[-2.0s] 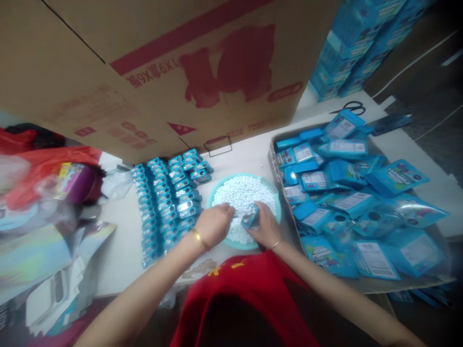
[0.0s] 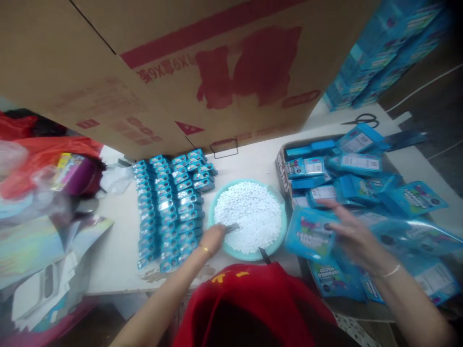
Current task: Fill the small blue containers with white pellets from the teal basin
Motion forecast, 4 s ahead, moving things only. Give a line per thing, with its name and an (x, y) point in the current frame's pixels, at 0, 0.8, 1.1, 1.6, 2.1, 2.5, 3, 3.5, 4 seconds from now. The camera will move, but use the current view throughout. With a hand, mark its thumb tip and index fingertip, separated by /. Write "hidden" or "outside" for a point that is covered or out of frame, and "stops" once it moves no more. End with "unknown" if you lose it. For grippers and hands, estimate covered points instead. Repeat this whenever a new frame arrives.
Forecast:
small metal scoop: (230, 228) (234, 221) (242, 222) (229, 218) (241, 223) (243, 221) (230, 216) (243, 223) (249, 222)
blue spouted pouch: (311, 234) (269, 219) (259, 221) (269, 217) (278, 214) (260, 219) (269, 217) (277, 212) (259, 219)
left hand: (225, 234)/(227, 234) (228, 229)/(232, 223) (235, 228)/(236, 226) (219, 223)/(222, 221) (239, 228)/(241, 222) (235, 228)/(238, 224) (219, 221)/(222, 220) (240, 226)/(242, 221) (239, 229)/(241, 229)
right hand: (327, 221)/(317, 202) (272, 229)/(273, 214) (266, 231)/(261, 218) (274, 228)/(275, 214) (280, 226)/(285, 213) (271, 229)/(264, 216) (277, 227)/(274, 214) (280, 223)/(284, 211) (269, 230)/(262, 218)

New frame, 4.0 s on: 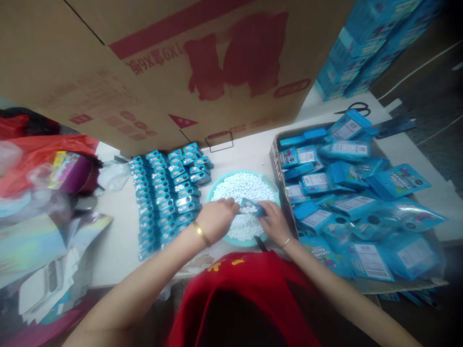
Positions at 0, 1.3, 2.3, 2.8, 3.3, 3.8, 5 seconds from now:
small metal scoop: (242, 207) (238, 207) (238, 213) (241, 210) (250, 207) (202, 168) (242, 215)
blue spouted pouch: (253, 207) (254, 205) (268, 201) (252, 209) (247, 214) (202, 175) (200, 184)
blue spouted pouch: (299, 155) (299, 155) (299, 155) (299, 155) (299, 155) (296, 153) (270, 225)
left hand: (232, 214)/(235, 215) (231, 214)/(235, 209) (236, 217)/(238, 212) (233, 217)/(234, 218) (240, 221)/(242, 208) (201, 179)/(197, 174) (246, 216)/(247, 214)
right hand: (262, 216)/(255, 204) (263, 214)/(257, 201) (270, 209)/(274, 197) (261, 217)/(254, 205) (250, 222)/(249, 210) (295, 154)/(303, 157) (275, 229)/(278, 217)

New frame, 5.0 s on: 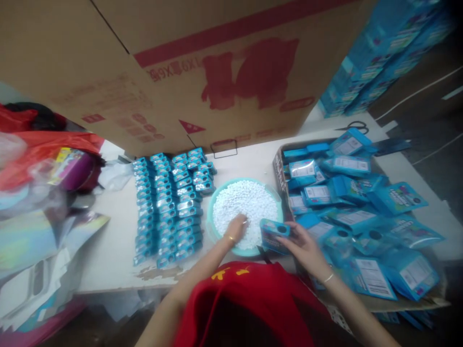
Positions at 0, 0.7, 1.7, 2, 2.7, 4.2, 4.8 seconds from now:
small metal scoop: (245, 223) (242, 219) (243, 219) (235, 218) (228, 212) (233, 214) (238, 219)
blue spouted pouch: (275, 234) (257, 220) (269, 222) (263, 222) (265, 215) (270, 213) (275, 207)
left hand: (248, 224)/(249, 222) (238, 224)/(237, 219) (244, 219)/(243, 216) (232, 219)/(233, 215) (222, 215)/(222, 216) (227, 216)/(228, 217) (235, 221)/(235, 219)
right hand: (280, 238)/(283, 227) (264, 228)/(260, 216) (274, 231)/(276, 218) (267, 229)/(268, 217) (271, 225)/(271, 213) (276, 222)/(276, 210) (278, 217)/(282, 205)

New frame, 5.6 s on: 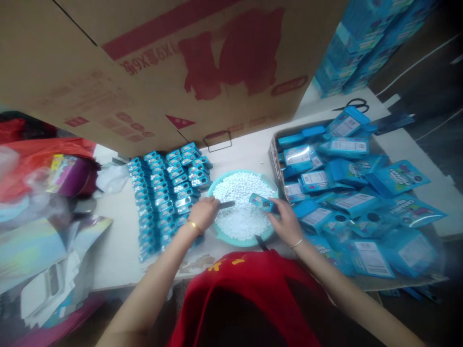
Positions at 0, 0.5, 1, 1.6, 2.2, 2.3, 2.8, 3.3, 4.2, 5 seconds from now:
small metal scoop: (226, 204) (242, 211) (238, 210) (243, 211) (196, 181) (200, 183) (224, 224) (246, 215) (241, 214) (238, 211)
blue spouted pouch: (263, 203) (270, 198) (252, 208) (240, 222) (197, 187) (198, 188) stops
blue spouted pouch: hidden hidden hidden hidden (295, 167) (294, 168) (311, 190) (276, 238) (260, 213) (269, 220)
left hand: (219, 209)/(219, 210) (243, 215)/(242, 212) (233, 216)/(232, 215) (237, 229)/(236, 210) (198, 191)/(194, 188) (199, 191)/(197, 187) (216, 225)/(217, 225) (248, 219)/(249, 215) (231, 219)/(234, 214) (241, 213)/(242, 209)
right hand: (269, 212)/(268, 200) (273, 208)/(278, 196) (262, 216)/(256, 204) (246, 224)/(245, 214) (303, 168)/(304, 156) (294, 173)/(290, 161) (318, 179)/(309, 178) (283, 231)/(276, 226) (269, 211)/(265, 210) (279, 219)/(275, 216)

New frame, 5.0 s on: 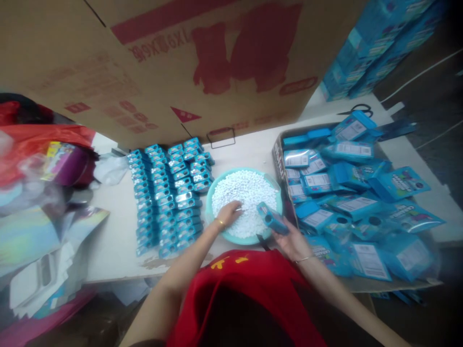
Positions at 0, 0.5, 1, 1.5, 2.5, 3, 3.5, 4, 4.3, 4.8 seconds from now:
small metal scoop: (239, 209) (239, 214) (232, 205) (238, 212) (243, 221) (228, 205) (239, 208) (242, 213) (251, 210) (237, 209)
blue spouted pouch: (271, 219) (264, 214) (267, 214) (264, 251) (261, 220) (269, 215) (262, 228) (262, 215) (259, 218) (264, 218)
left hand: (242, 212)/(243, 207) (233, 219)/(234, 216) (222, 210)/(223, 210) (240, 214)/(242, 211) (233, 226)/(233, 222) (219, 207)/(221, 207) (241, 211)/(242, 207) (235, 218)/(236, 214) (244, 219)/(242, 221) (233, 212)/(235, 211)
right hand: (282, 218)/(277, 215) (273, 215)/(270, 212) (275, 213)/(272, 211) (264, 240)/(256, 237) (266, 229)/(262, 214) (274, 225)/(275, 211) (268, 235)/(268, 223) (267, 223)/(265, 212) (267, 223)/(264, 213) (271, 225)/(268, 214)

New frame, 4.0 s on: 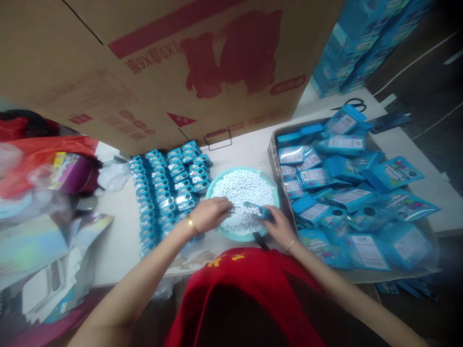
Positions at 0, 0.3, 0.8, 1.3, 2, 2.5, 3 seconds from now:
small metal scoop: (238, 209) (246, 206) (236, 207) (233, 207) (247, 215) (252, 220) (192, 194)
blue spouted pouch: (258, 211) (256, 214) (261, 214) (261, 218) (253, 218) (250, 229) (191, 202)
left hand: (231, 214)/(233, 211) (239, 215)/(238, 216) (232, 211)/(234, 210) (230, 209)/(232, 204) (234, 219)/(235, 221) (246, 231)/(246, 214) (192, 205)/(188, 199)
right hand: (264, 219)/(262, 208) (264, 219)/(260, 209) (268, 221)/(264, 210) (267, 224)/(266, 213) (260, 220)/(257, 210) (250, 227)/(245, 216) (246, 167)/(252, 171)

